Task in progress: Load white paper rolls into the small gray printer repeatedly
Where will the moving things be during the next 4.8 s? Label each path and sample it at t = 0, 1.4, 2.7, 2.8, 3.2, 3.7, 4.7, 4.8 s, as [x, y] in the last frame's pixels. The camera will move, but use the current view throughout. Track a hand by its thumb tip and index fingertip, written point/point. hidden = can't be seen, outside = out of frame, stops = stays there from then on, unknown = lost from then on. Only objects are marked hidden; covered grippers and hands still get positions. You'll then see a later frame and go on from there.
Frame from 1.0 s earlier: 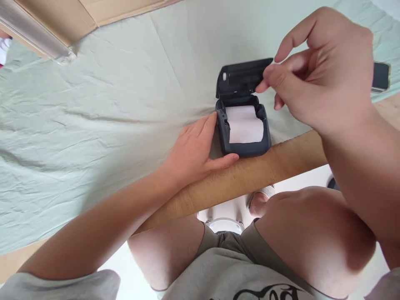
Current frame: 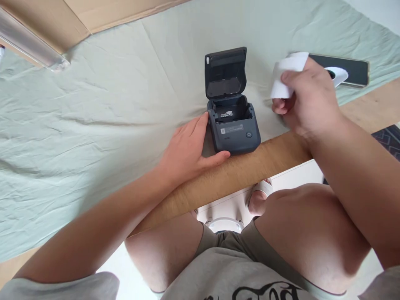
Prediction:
white paper roll with narrow core: [288, 77] [264, 89] stops
white paper roll with wide black core: [336, 76] [318, 66] [230, 110] [229, 109] [232, 119] [234, 121] [237, 128] [237, 128]
left hand: [228, 152]/[210, 114] [227, 153]/[208, 115] [229, 154]/[211, 115] [230, 155]/[211, 114] [225, 154]/[227, 129] [224, 154]/[226, 133] [227, 155]/[223, 118] [228, 156]/[222, 115]
right hand: [264, 78]/[270, 75] [283, 102]/[304, 43] [240, 106]/[234, 110] [242, 107]/[235, 110] [244, 117]/[246, 127] [246, 111]/[237, 57] [237, 104]/[270, 130] [235, 106]/[266, 132]

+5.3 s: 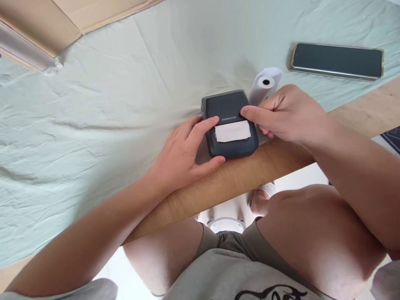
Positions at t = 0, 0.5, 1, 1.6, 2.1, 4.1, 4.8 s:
white paper roll with wide black core: [233, 132] [233, 132] [233, 132] [233, 132] [233, 132] [309, 68] [311, 68]
left hand: [222, 159]/[216, 119] [225, 159]/[208, 109] [225, 164]/[205, 115] [221, 156]/[208, 117] [225, 163]/[206, 111] [222, 163]/[203, 112] [223, 163]/[203, 112]
right hand: [227, 114]/[270, 132] [228, 110]/[262, 131] [232, 105]/[258, 127] [231, 117]/[255, 128] [237, 112]/[271, 107] [285, 86]/[298, 69] [249, 100]/[246, 80]

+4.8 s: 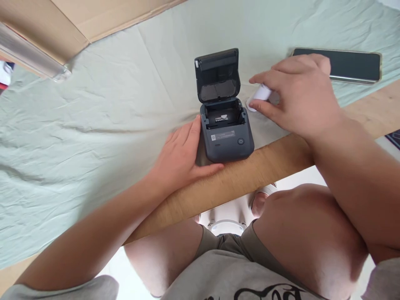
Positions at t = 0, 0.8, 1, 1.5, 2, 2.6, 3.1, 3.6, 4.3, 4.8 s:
white paper roll with narrow core: [260, 97] [263, 104] [260, 107] [265, 99] [229, 106] [223, 109] [223, 105] [224, 117] [229, 129] [229, 138]
left hand: [222, 166]/[202, 116] [221, 166]/[203, 116] [222, 167]/[202, 116] [221, 165]/[201, 114] [222, 167]/[203, 114] [225, 168]/[206, 115] [221, 166]/[205, 116] [225, 166]/[204, 113] [221, 163]/[225, 139] [217, 161]/[222, 140]
right hand: [247, 104]/[244, 85] [250, 118]/[247, 102] [249, 118]/[236, 96] [253, 109]/[257, 89] [228, 101]/[231, 104] [221, 108]/[231, 107] [221, 105]/[233, 103] [222, 107]/[233, 109] [234, 106]/[244, 81] [230, 97]/[235, 90]

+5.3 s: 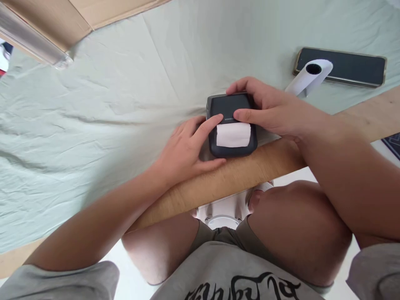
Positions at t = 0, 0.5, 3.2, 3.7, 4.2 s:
small gray printer: [232, 124] [232, 124] [232, 117] stops
white paper roll with narrow core: [233, 134] [233, 134] [263, 97] stops
white paper roll with wide black core: [308, 77] [308, 77] [308, 77] [309, 80] [243, 101]
left hand: [221, 161]/[220, 117] [225, 161]/[213, 116] [225, 158]/[210, 113] [228, 156]/[209, 112] [226, 159]/[214, 112]
right hand: [229, 115]/[221, 100] [243, 102]/[238, 95] [254, 111]/[263, 81] [279, 97]/[300, 67] [245, 105]/[230, 94]

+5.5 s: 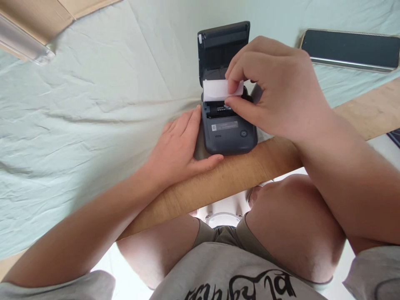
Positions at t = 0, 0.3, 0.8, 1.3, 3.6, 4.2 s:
white paper roll with wide black core: [223, 90] [227, 91] [228, 111] [229, 117] [229, 124] [229, 124]
black smartphone: [350, 50] [350, 50] [350, 50] [350, 50] [337, 48] [326, 51]
left hand: [220, 157]/[207, 106] [221, 157]/[205, 106] [222, 156]/[216, 106] [218, 154]/[223, 129] [214, 155]/[217, 112] [221, 156]/[208, 106]
right hand: [236, 97]/[235, 96] [240, 98]/[236, 92] [241, 112]/[233, 116] [240, 94]/[237, 16] [313, 66]/[344, 44] [236, 114]/[231, 111]

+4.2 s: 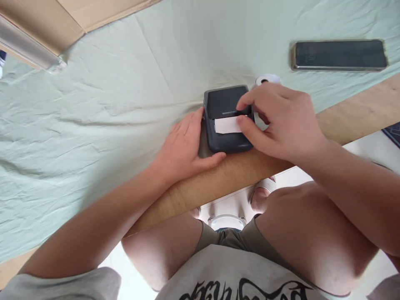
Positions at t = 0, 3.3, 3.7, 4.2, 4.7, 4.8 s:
small gray printer: [229, 119] [228, 112] stops
white paper roll with narrow core: [267, 81] [267, 81] [267, 81] [270, 86] [274, 105] [273, 105]
white paper roll with wide black core: [229, 125] [318, 71] [301, 74] stops
right hand: [235, 116]/[231, 113] [290, 83]/[302, 77] [274, 96]/[297, 63] [251, 102]/[259, 73] [261, 122]/[258, 98] [259, 125]/[254, 100]

